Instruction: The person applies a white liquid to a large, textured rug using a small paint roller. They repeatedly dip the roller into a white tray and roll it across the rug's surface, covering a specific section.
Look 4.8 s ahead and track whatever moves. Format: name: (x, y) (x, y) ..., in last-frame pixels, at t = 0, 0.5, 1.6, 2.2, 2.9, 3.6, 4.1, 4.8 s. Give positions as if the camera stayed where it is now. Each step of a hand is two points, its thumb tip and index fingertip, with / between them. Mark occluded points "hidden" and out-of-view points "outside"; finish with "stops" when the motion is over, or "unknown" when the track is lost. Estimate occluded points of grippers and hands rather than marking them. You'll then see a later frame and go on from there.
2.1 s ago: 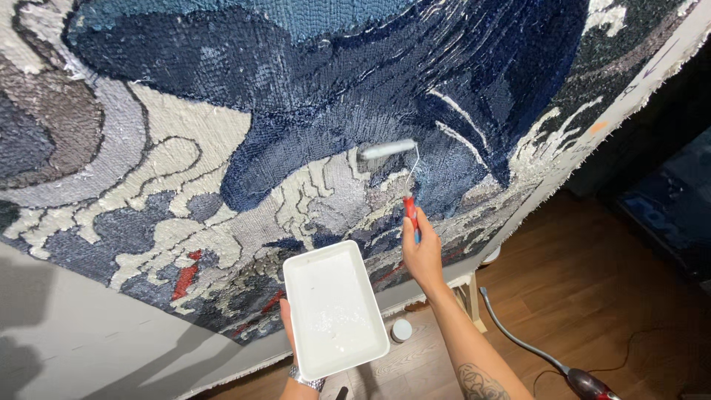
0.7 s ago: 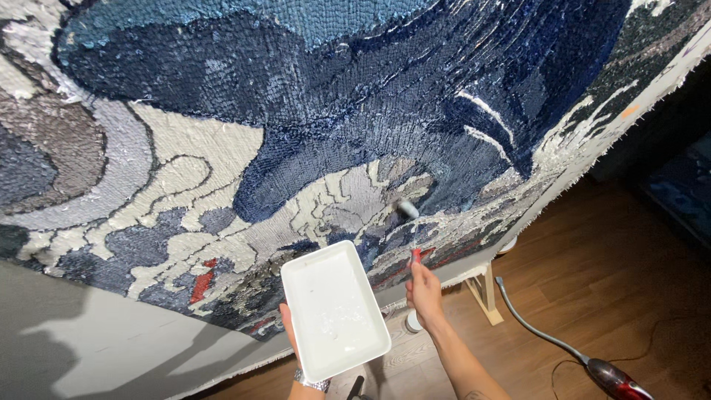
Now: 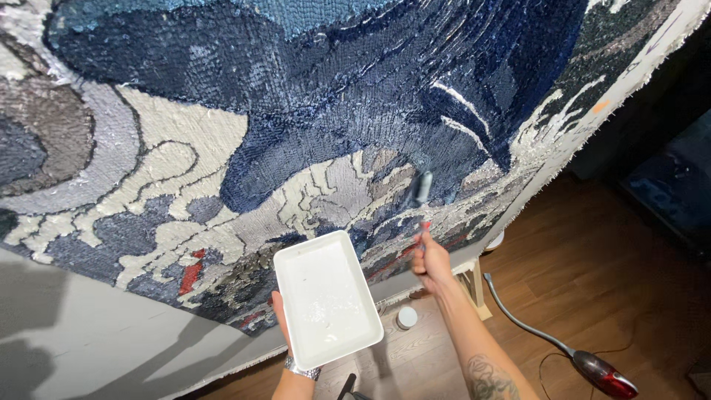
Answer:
small paint roller with red handle: (424, 211) (418, 230) (413, 259) (378, 236) (373, 300) (357, 298) (354, 295) (341, 281)
white rectangular tray: (327, 300) (336, 290) (352, 294) (352, 277) (300, 272) (311, 277) (310, 274) (321, 277)
left hand: (275, 300)/(314, 276) (281, 292)/(326, 269) (299, 277)/(358, 257) (299, 279)/(348, 248) (255, 307)/(281, 257) (263, 308)/(294, 259) (262, 302)/(300, 254) (271, 301)/(312, 256)
right hand: (425, 237)/(415, 243) (435, 253)/(422, 269) (465, 259)/(446, 244) (435, 239)/(426, 230) (430, 334)/(399, 322) (409, 337)/(390, 316) (405, 334)/(387, 312) (389, 322)/(371, 296)

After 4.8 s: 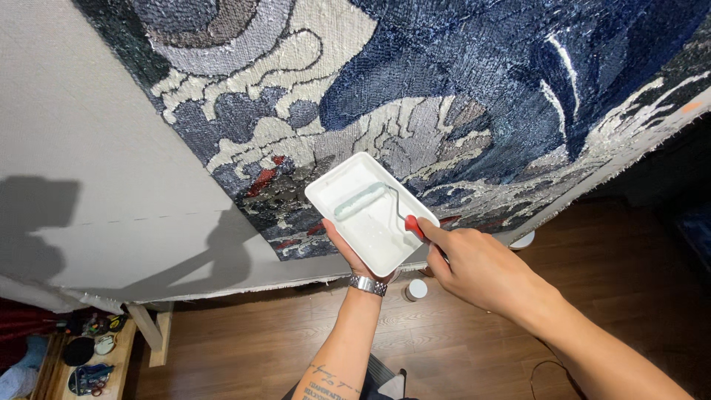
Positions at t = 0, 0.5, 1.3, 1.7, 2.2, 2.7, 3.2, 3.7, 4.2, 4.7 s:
small paint roller with red handle: (398, 212) (402, 211) (413, 215) (404, 219) (397, 210) (390, 196) (394, 205) (399, 222) (399, 229) (388, 197)
white rectangular tray: (370, 213) (367, 210) (364, 208) (363, 208) (370, 211) (374, 216) (371, 211) (354, 206) (353, 209) (366, 210)
left hand: (323, 222)/(364, 194) (322, 224)/(359, 190) (318, 223)/(351, 189) (317, 222)/(351, 188) (327, 215)/(371, 193) (330, 221)/(369, 193) (325, 220)/(373, 189) (307, 221)/(340, 186) (313, 217)/(358, 186) (320, 214)/(362, 189)
right hand: (437, 254)/(420, 234) (444, 259)/(422, 223) (456, 266)/(435, 236) (440, 272)/(426, 234) (433, 255)/(416, 232) (422, 238)/(408, 215) (424, 250)/(410, 219) (430, 274)/(422, 235) (438, 274)/(421, 246) (420, 237)/(404, 217)

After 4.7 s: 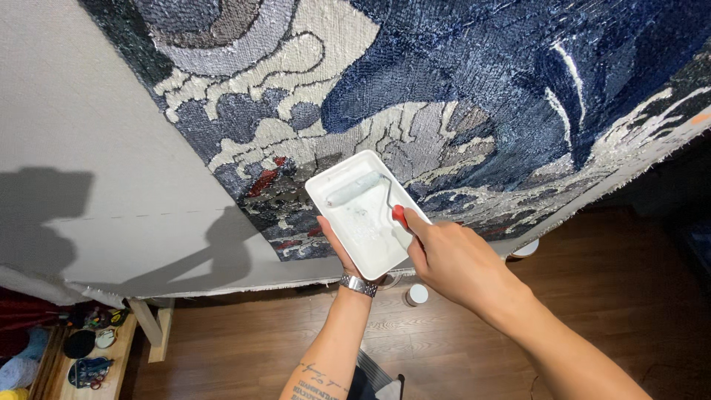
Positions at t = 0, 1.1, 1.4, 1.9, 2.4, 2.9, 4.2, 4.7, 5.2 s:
small paint roller with red handle: (389, 201) (403, 237) (410, 185) (414, 123) (416, 125) (413, 126) (406, 105) (403, 125) (398, 126)
white rectangular tray: (368, 213) (355, 217) (360, 217) (350, 212) (345, 208) (333, 205) (346, 211) (328, 215) (321, 220)
left hand: (321, 215)/(364, 192) (308, 227)/(347, 196) (308, 217)/(349, 192) (297, 206)/(342, 185) (292, 199)/(342, 180) (278, 196)/(327, 176) (292, 201)/(340, 182) (273, 206)/(322, 186) (269, 210)/(312, 191)
right hand: (419, 243)/(404, 222) (443, 274)/(435, 277) (451, 232)/(442, 209) (431, 188)/(433, 168) (428, 181)/(426, 172) (425, 181)/(424, 177) (411, 159)/(414, 177) (400, 176)/(396, 191) (390, 177)/(385, 192)

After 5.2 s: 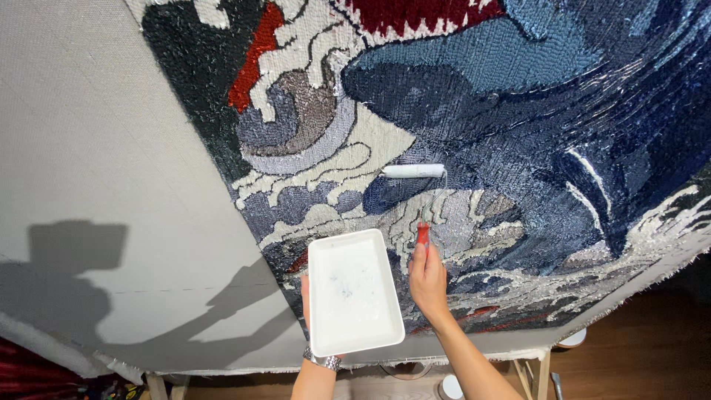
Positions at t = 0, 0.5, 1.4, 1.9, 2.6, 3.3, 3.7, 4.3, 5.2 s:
small paint roller with red handle: (428, 204) (436, 195) (440, 184) (446, 194) (422, 200) (434, 223) (390, 208) (363, 194) (368, 205)
white rectangular tray: (353, 292) (357, 294) (356, 306) (362, 301) (361, 303) (357, 308) (360, 306) (337, 318) (328, 311)
left hand: (305, 281)/(345, 263) (307, 283)/(349, 265) (306, 296)/(350, 278) (314, 288)/(357, 274) (312, 292)/(355, 275) (310, 296)/(349, 281) (311, 296)/(351, 279) (289, 311)/(326, 292) (278, 307)/(316, 285)
right hand: (421, 252)/(416, 267) (431, 243)/(427, 256) (456, 228)/(466, 236) (470, 234)/(487, 237) (445, 233)/(464, 240) (458, 258)/(471, 264) (415, 244)/(430, 247) (382, 236)/(396, 239) (385, 246)/(396, 251)

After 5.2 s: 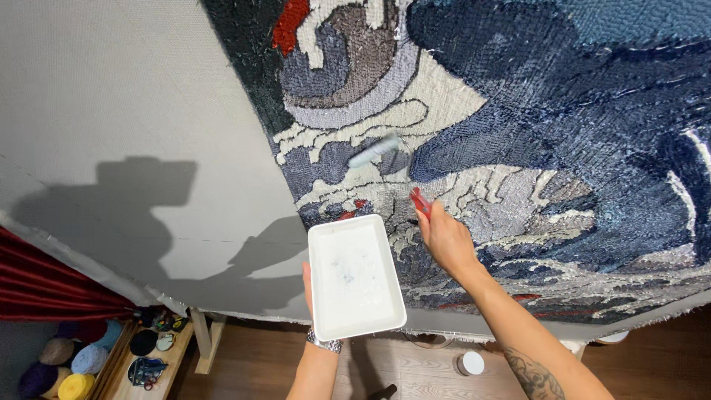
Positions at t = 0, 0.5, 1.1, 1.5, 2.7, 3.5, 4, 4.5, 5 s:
small paint roller with red handle: (407, 174) (456, 223) (356, 245) (374, 266) (371, 271) (357, 246) (382, 273) (383, 265) (387, 182)
white rectangular tray: (354, 277) (351, 268) (346, 269) (339, 264) (330, 261) (344, 263) (337, 261) (356, 263) (347, 244)
left hand: (306, 267)/(345, 250) (305, 273)/(336, 248) (307, 280)/(344, 247) (295, 278)/(327, 247) (288, 278)/(319, 244) (300, 267)/(335, 239) (296, 275)/(324, 244) (313, 273)/(350, 244) (296, 253)/(338, 220)
right hand: (420, 219)/(431, 225) (470, 267)/(481, 277) (389, 283)/(380, 268) (413, 301)/(407, 301) (406, 306)/(410, 305) (388, 275)/(385, 275) (414, 303)/(424, 309) (409, 300)/(416, 299) (427, 237)/(423, 236)

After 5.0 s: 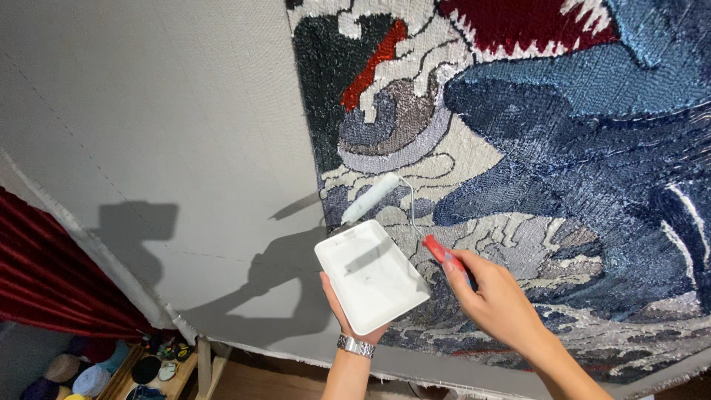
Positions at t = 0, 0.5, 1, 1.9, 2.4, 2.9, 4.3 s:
small paint roller with red handle: (412, 219) (381, 145) (368, 158) (365, 143) (363, 135) (359, 161) (355, 162)
white rectangular tray: (370, 276) (337, 260) (306, 265) (292, 275) (291, 275) (288, 278) (275, 285)
left hand: (322, 279)/(362, 253) (285, 262)/(322, 233) (255, 270)/(290, 241) (241, 285)/(274, 254) (237, 286)/(271, 253) (236, 289)/(270, 258) (220, 297)/(257, 265)
right hand: (448, 271)/(444, 271) (410, 193)/(409, 193) (364, 208)/(363, 220) (357, 191)/(356, 197) (354, 181)/(352, 191) (352, 203)/(353, 214) (347, 205)/(345, 215)

